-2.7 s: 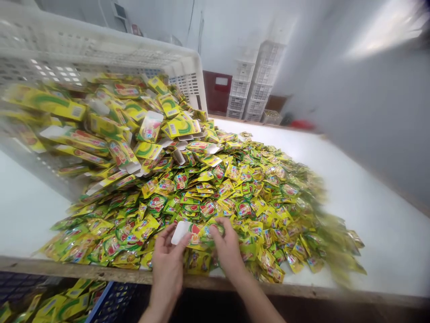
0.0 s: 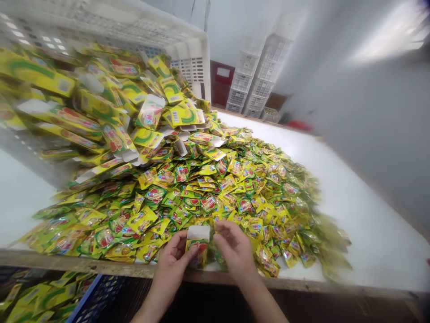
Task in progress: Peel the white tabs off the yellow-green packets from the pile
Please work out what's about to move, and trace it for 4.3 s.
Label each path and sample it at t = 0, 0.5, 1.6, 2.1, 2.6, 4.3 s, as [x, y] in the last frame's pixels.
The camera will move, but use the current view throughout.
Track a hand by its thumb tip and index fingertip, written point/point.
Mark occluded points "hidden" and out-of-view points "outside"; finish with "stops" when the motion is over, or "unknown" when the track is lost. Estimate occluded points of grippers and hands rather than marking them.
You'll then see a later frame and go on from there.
left hand: [199, 246]/[197, 234] [192, 248]/[196, 242] [181, 236]/[184, 230] [189, 234]/[192, 227] [190, 239]/[194, 233] unknown
right hand: [210, 238]/[210, 228] [201, 250]/[200, 243] [198, 234]/[195, 231] [200, 233]/[197, 231] [200, 239]/[199, 235] [245, 259]/[248, 250]

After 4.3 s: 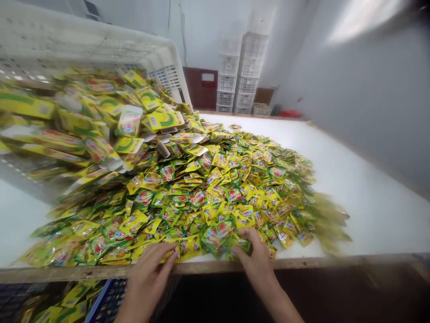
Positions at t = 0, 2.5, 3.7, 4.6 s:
yellow-green carton with white flap: hidden [173, 182] [200, 245] [195, 244]
yellow-green sachet: [239, 244] hidden [215, 216] hidden

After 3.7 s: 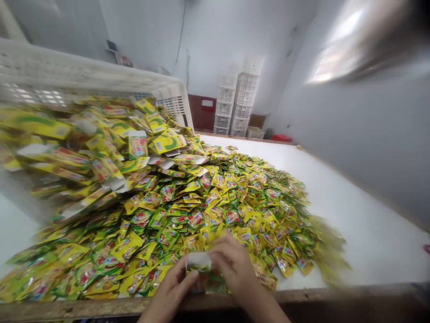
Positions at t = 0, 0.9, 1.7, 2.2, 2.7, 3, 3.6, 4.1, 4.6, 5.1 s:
yellow-green carton with white flap: hidden hidden hidden hidden [164, 164] [164, 164] [164, 164] [168, 164] [184, 245] [213, 266]
yellow-green sachet: hidden hidden hidden hidden hidden [208, 204] [197, 234] [216, 241] [212, 217] [220, 236]
left hand: [198, 268]/[204, 256] [190, 251]/[194, 246] [195, 270]/[198, 254] unknown
right hand: [209, 262]/[207, 261] [202, 248]/[198, 251] [204, 265]/[197, 262] [218, 209]/[216, 206] [210, 205]/[215, 196] [212, 205]/[216, 203] [201, 235]/[203, 226] [215, 236]/[217, 236] [212, 218]/[213, 213] [220, 232]/[221, 227]

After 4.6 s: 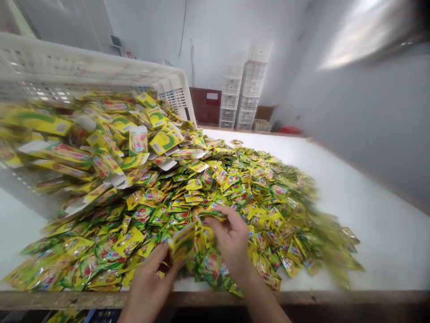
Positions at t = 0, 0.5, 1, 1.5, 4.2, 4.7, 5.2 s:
yellow-green carton with white flap: [182, 244] [212, 265] [205, 257] [186, 266] hidden hidden hidden
yellow-green sachet: [210, 216] [220, 235] [215, 242] hidden hidden hidden hidden
left hand: [182, 261]/[178, 253] [202, 279]/[215, 256] [204, 260]/[201, 244] [197, 271]/[197, 247] unknown
right hand: [209, 218]/[211, 211] [219, 231]/[221, 226] [214, 247]/[210, 250] [189, 266]/[187, 273] [222, 250]/[217, 249] [219, 234]/[217, 230] [213, 244]/[207, 238]

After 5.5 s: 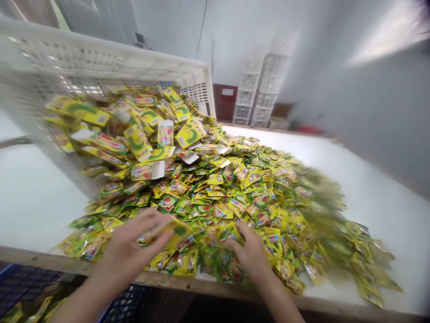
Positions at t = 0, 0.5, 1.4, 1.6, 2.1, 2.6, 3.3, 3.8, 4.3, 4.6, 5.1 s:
yellow-green carton with white flap: [168, 233] [239, 246] [232, 260] [232, 262] [227, 261] [221, 259] [224, 260] [221, 259] [223, 261] [224, 260] hidden
yellow-green sachet: [229, 233] [257, 238] [230, 239] [228, 241] hidden hidden hidden hidden hidden hidden hidden
left hand: [171, 230]/[176, 217] [233, 257]/[236, 241] [235, 254]/[228, 243] [231, 257]/[229, 250] [225, 253]/[231, 249] [218, 248]/[220, 239] [221, 252]/[227, 244] [220, 254]/[221, 240] [221, 250]/[224, 243] [220, 257]/[223, 248] unknown
right hand: [233, 238]/[233, 228] [256, 238]/[261, 246] [238, 238]/[233, 231] [232, 243]/[230, 242] [234, 258]/[235, 250] [226, 243]/[225, 242] [228, 247]/[230, 248] [229, 246]/[230, 249] [230, 251]/[230, 250] [232, 256]/[228, 254] [262, 215]/[269, 211]

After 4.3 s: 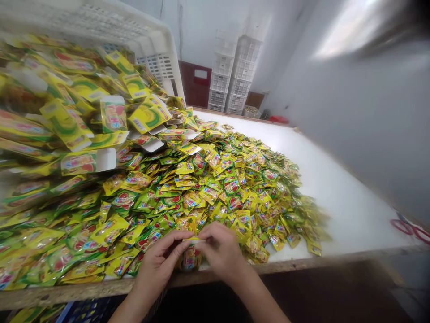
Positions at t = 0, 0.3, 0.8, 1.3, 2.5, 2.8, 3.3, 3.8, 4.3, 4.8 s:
yellow-green carton with white flap: [86, 162] [86, 162] [86, 162] [86, 162] [198, 236] [200, 240] [196, 257] [196, 253] [191, 249] [194, 257]
yellow-green sachet: hidden hidden hidden hidden [215, 225] [208, 228] [190, 235] [194, 236] hidden hidden
right hand: [199, 243]/[199, 242] [201, 248]/[196, 246] [233, 201]/[239, 196] [186, 231]/[178, 227] [213, 223]/[218, 232] [210, 230]/[213, 235] [196, 231]/[194, 233] [200, 233]/[199, 238] [189, 253]/[190, 253] [197, 248]/[195, 246]

